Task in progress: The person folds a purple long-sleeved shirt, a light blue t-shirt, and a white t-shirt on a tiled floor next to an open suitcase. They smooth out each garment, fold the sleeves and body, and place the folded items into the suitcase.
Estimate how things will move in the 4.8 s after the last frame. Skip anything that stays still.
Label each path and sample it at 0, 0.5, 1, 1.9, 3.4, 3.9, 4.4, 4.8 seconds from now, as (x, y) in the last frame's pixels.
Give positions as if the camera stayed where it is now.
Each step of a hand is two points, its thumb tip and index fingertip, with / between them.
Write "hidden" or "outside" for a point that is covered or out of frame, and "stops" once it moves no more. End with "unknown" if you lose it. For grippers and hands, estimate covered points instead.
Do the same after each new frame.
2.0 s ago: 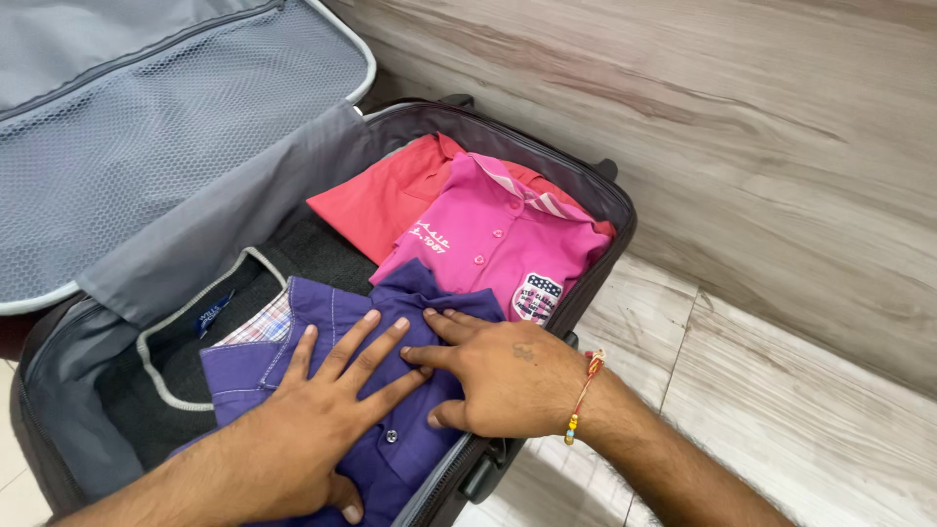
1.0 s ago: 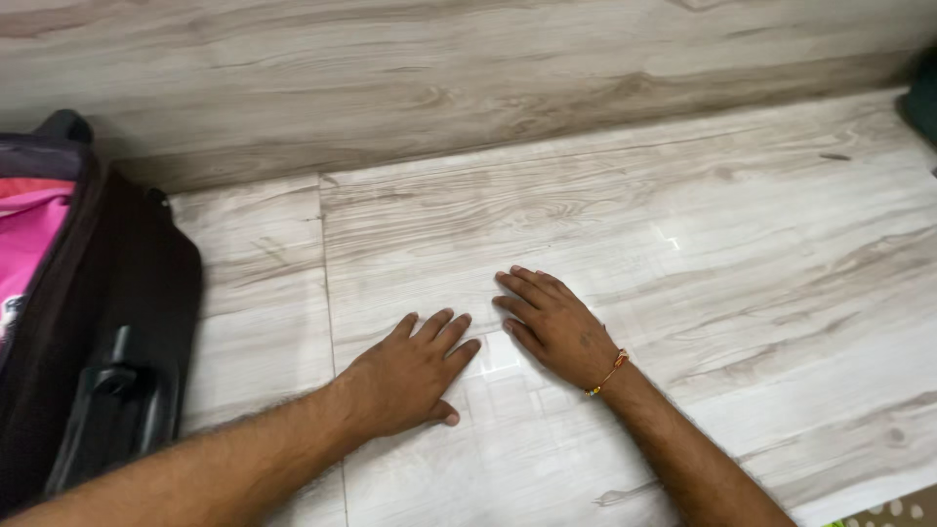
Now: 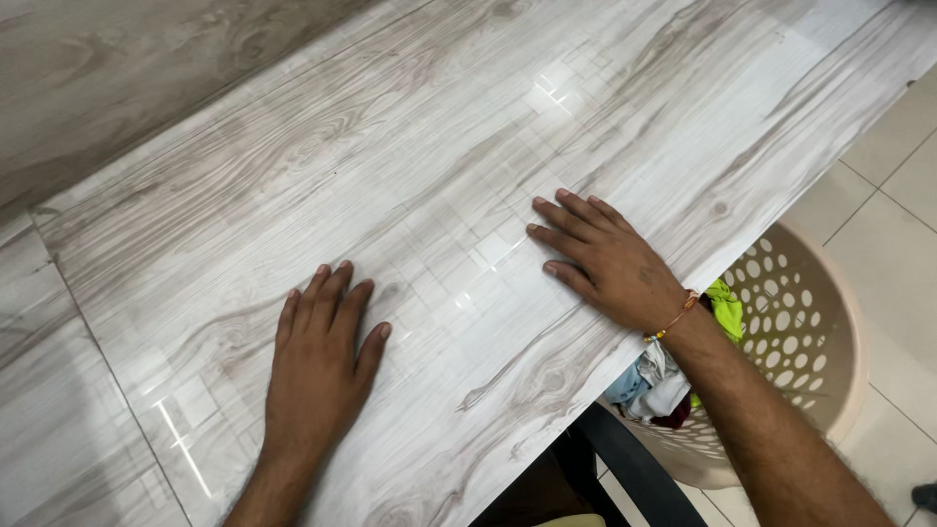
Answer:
light blue printed t-shirt: (630, 385) (630, 385) (630, 385) (622, 375) outside hidden outside (254, 309)
left hand: (385, 326)/(364, 283) (388, 332)/(380, 294) (462, 387)/(466, 342) (457, 387)/(462, 343) outside unknown
right hand: (542, 271)/(531, 229) (687, 253)/(670, 232) (636, 335)/(635, 307) (618, 355)/(617, 346) outside unknown

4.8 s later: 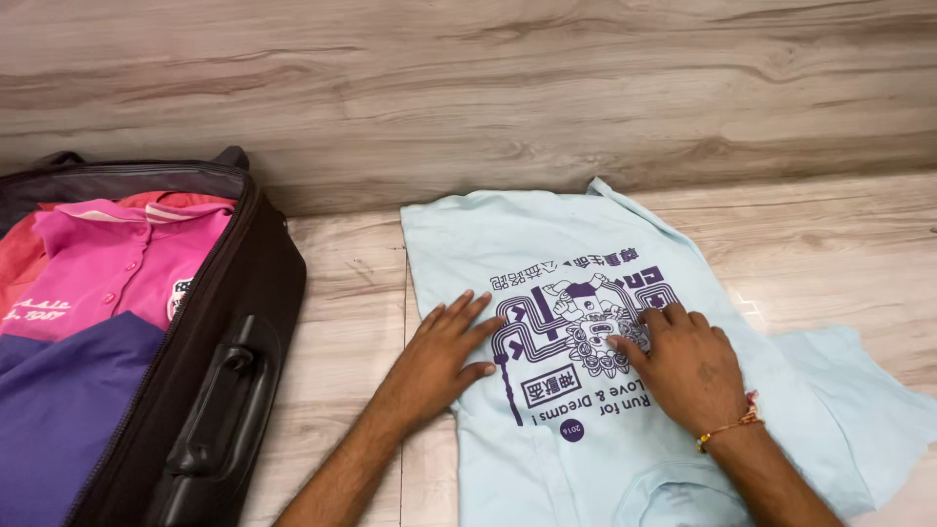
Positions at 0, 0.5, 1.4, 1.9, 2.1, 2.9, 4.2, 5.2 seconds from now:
light blue printed t-shirt: (593, 366) (557, 396) (538, 418) (591, 322) (572, 284) (545, 306) (531, 318) (531, 385)
left hand: (492, 364)/(495, 315) (516, 491)/(476, 474) (574, 322)/(590, 299) (173, 140)/(237, 148) (353, 198)/(356, 194) (423, 390)/(456, 374) (425, 353)/(407, 323) (414, 403)/(406, 390)
right hand: (617, 342)/(647, 321) (583, 372)/(568, 339) (617, 371)/(606, 336) (796, 314)/(779, 264) (736, 188)/(746, 156) (655, 375)/(649, 317) (681, 312)/(693, 292) (693, 389)/(689, 381)

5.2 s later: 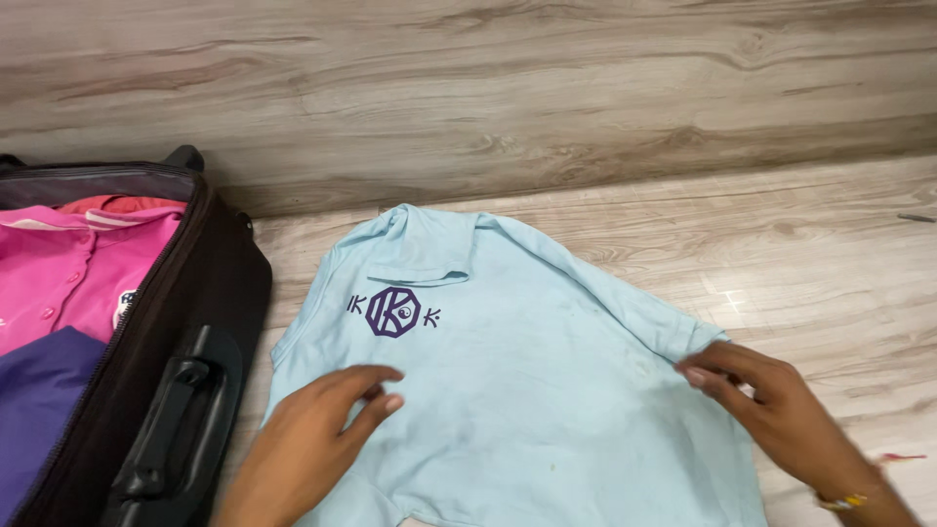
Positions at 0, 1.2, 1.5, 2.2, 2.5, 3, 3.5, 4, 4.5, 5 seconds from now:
light blue printed t-shirt: (520, 388) (535, 392) (539, 407) (537, 413) (543, 406) (537, 373) (546, 387) (538, 377) (551, 375) (552, 414)
left hand: (399, 407)/(391, 393) (427, 305)/(387, 269) (431, 358)/(388, 311) (399, 378)/(405, 329) (381, 345)/(395, 331) (407, 265)/(397, 239) (410, 296)/(381, 262) (392, 225)/(384, 222) (370, 249)/(357, 198) (360, 379)/(370, 366)
right hand: (687, 389)/(684, 380) (664, 343)/(668, 303) (679, 362)/(695, 359) (681, 333)/(679, 297) (679, 307)/(687, 294) (681, 264)/(673, 248) (668, 278)/(674, 272) (682, 277)/(691, 272) (732, 284)/(723, 276) (748, 354)/(727, 350)

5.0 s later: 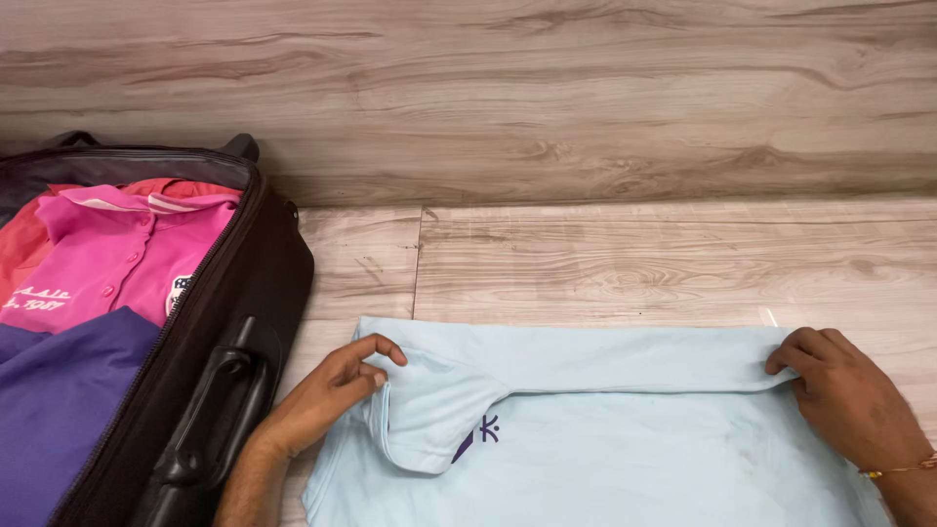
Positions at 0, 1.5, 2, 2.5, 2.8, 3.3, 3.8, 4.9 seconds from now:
light blue printed t-shirt: (586, 432) hidden hidden (588, 367) (582, 356) (563, 352) (555, 343) (554, 318)

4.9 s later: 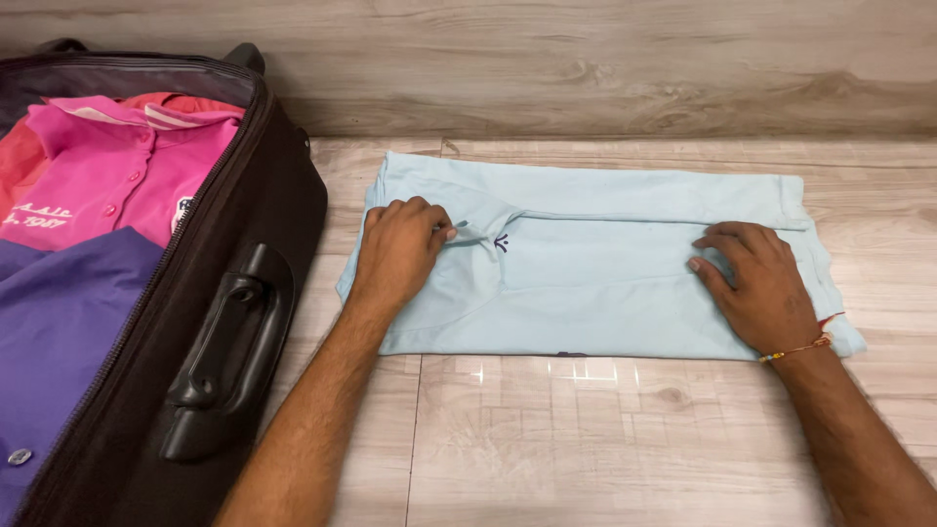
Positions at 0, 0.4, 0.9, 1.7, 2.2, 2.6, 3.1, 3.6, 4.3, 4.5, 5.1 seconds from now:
light blue printed t-shirt: (586, 263) (590, 260) (565, 284) (546, 297) (539, 290) (591, 301) (602, 299) (557, 289) (556, 285) (553, 285) (556, 295)
left hand: (453, 230)/(444, 226) (505, 222)/(485, 179) (496, 275)/(480, 215) (678, 377)/(659, 307) (793, 425)/(777, 400) (893, 428)/(876, 415) (816, 434)/(802, 422) (604, 365)/(600, 346) (640, 369)/(643, 341) (613, 328)/(609, 313) (616, 207)/(622, 204)
right hand: (693, 262)/(700, 245) (689, 261)/(718, 214) (682, 297)/(728, 252) (765, 265)/(780, 251) (768, 270)/(785, 267) (859, 259)/(882, 243) (843, 217)/(864, 159) (671, 228)/(681, 190) (716, 272)/(726, 232) (677, 303)/(675, 292) (601, 395)/(609, 364)

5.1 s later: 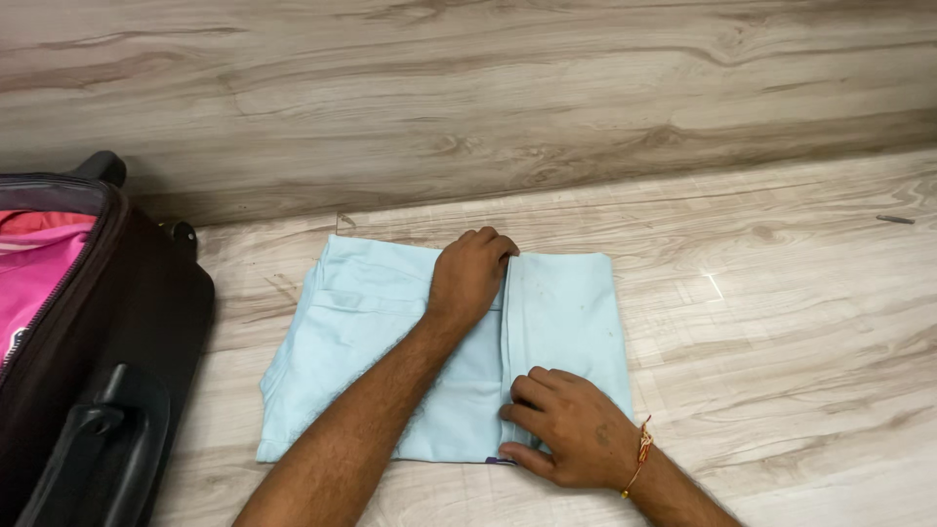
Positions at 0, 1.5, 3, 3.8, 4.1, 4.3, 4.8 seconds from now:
light blue printed t-shirt: (454, 359) (446, 369) (503, 367) (431, 335) (443, 345) (455, 338) (477, 323)
left hand: (502, 260)/(508, 256) (536, 474)/(536, 401) (528, 485)/(527, 494) (367, 347)/(362, 316) (421, 372)/(395, 317) (375, 363)/(347, 320) (396, 315)/(354, 269)
right hand: (503, 458)/(509, 423) (572, 341)/(568, 319) (653, 298)/(643, 279) (465, 255)/(463, 229) (432, 321)/(433, 268) (471, 307)/(478, 256) (420, 394)/(433, 338)

